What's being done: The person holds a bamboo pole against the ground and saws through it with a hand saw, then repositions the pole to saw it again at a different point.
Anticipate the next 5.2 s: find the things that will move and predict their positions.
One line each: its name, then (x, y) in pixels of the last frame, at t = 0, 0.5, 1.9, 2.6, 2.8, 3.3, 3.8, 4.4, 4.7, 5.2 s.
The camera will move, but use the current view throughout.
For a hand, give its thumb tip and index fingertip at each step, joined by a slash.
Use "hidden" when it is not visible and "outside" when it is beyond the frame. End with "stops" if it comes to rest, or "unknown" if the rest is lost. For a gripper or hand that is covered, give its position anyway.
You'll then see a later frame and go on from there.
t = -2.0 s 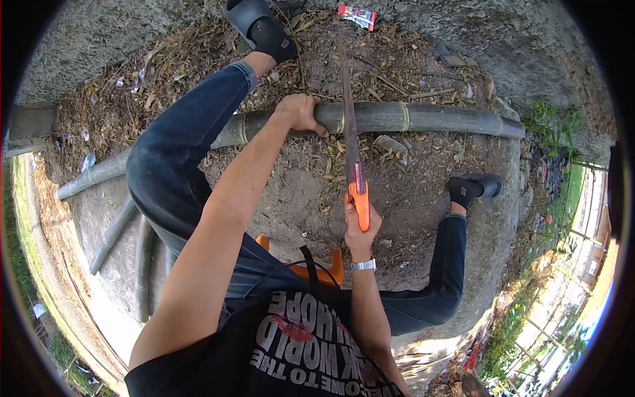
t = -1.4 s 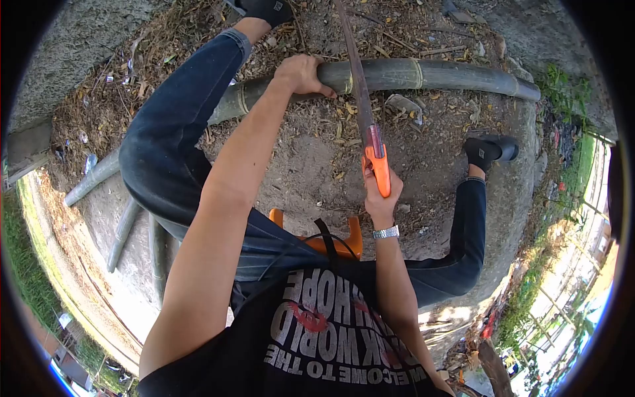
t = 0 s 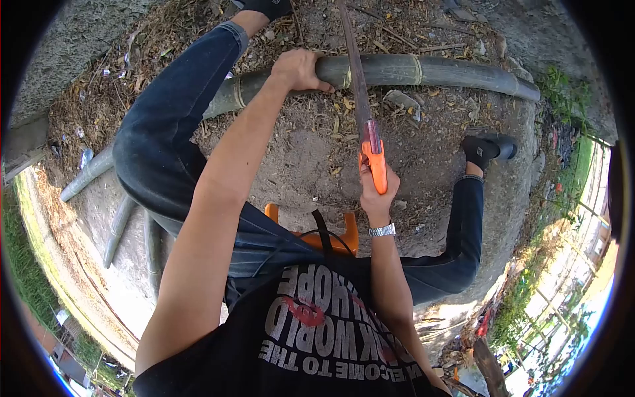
hand saw with orange handle: (363, 105) (360, 101) (363, 125) (360, 103) (359, 92) (356, 95) (360, 129) (362, 109) (360, 81) (357, 80)
left hand: (329, 90)/(320, 57) (329, 91)/(316, 58) (328, 90)/(316, 59) (328, 88)/(314, 58) (329, 90)/(315, 59) (327, 85)/(317, 58) (327, 86)/(316, 57) (330, 87)/(316, 61) (329, 85)/(313, 56) (438, 194)/(445, 162)
right hand: (363, 166)/(364, 155) (359, 165)/(360, 156) (360, 179)/(359, 175) (363, 164)/(364, 162) (362, 160)/(363, 157) (355, 169)/(357, 165) (362, 191)/(364, 181) (358, 174)/(359, 171) (363, 148)/(365, 144) (351, 142)/(353, 136)

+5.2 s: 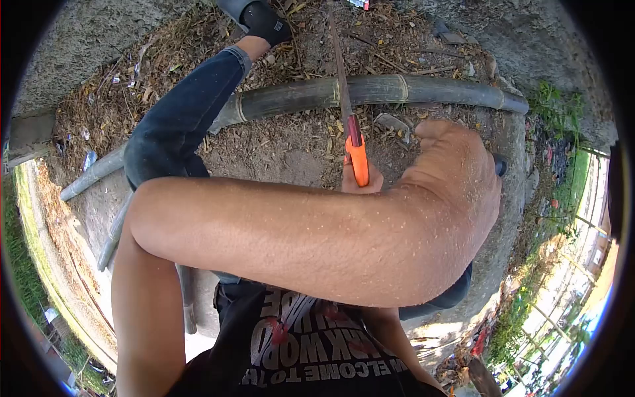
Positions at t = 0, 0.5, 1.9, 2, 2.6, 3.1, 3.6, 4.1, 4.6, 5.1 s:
hand saw with orange handle: (346, 104) (345, 107) (347, 102) (347, 117) (345, 111) (344, 139) (357, 133) (349, 122) (346, 113) (344, 112)
left hand: (407, 201)/(415, 173) (329, 64)/(331, 44) (314, 106)/(307, 72) (312, 108)/(306, 76) (314, 101)/(309, 72) (311, 104)/(307, 75) (314, 102)/(307, 76) (314, 102)/(307, 75) (319, 109)/(306, 77) (318, 109)/(306, 81)
right hand: (339, 162)/(342, 156) (346, 164)/(348, 161) (351, 161)/(351, 156) (349, 171)/(350, 165) (346, 179)/(349, 179) (339, 194)/(344, 181) (353, 188)/(356, 188) (342, 184)/(346, 179) (346, 183)/(348, 174) (332, 180)/(336, 175)

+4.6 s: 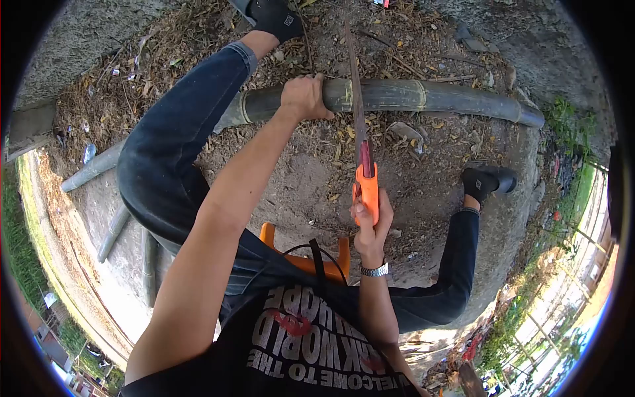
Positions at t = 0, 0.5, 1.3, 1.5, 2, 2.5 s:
hand saw with orange handle: (360, 127) (358, 125) (366, 119) (360, 176) (362, 118) (363, 148)
right hand: (355, 204)/(359, 194) (341, 200)/(345, 193) (358, 196)/(359, 198) (349, 229)/(352, 229) (349, 194)/(353, 194) (347, 224)/(352, 221)

